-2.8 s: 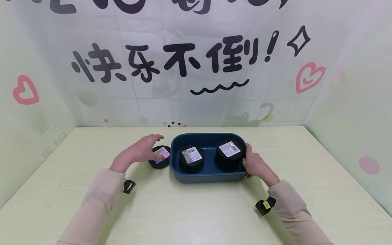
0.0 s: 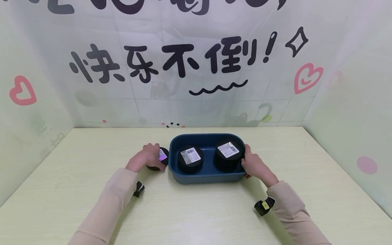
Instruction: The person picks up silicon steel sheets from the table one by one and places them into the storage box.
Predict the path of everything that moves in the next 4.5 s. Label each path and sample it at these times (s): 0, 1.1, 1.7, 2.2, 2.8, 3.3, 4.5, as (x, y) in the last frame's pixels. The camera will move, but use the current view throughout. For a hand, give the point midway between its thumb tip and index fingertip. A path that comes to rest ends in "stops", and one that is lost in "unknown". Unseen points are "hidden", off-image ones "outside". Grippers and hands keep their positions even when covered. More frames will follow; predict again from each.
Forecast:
round black silicon steel sheet with white label: (157, 158) (153, 149) (159, 142) (167, 142) (175, 144) (182, 147) (191, 154)
left hand: (156, 160) (149, 152) (154, 143) (163, 142) (171, 144) (178, 147) (187, 153)

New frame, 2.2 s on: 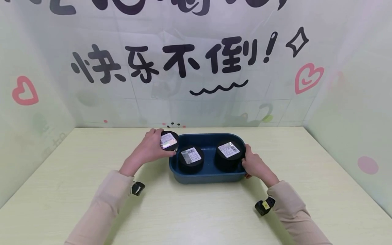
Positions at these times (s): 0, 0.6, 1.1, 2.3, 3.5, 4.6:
round black silicon steel sheet with white label: (168, 142) (176, 144) (183, 147) (191, 154) stops
left hand: (163, 142) (171, 144) (179, 147) (188, 153) stops

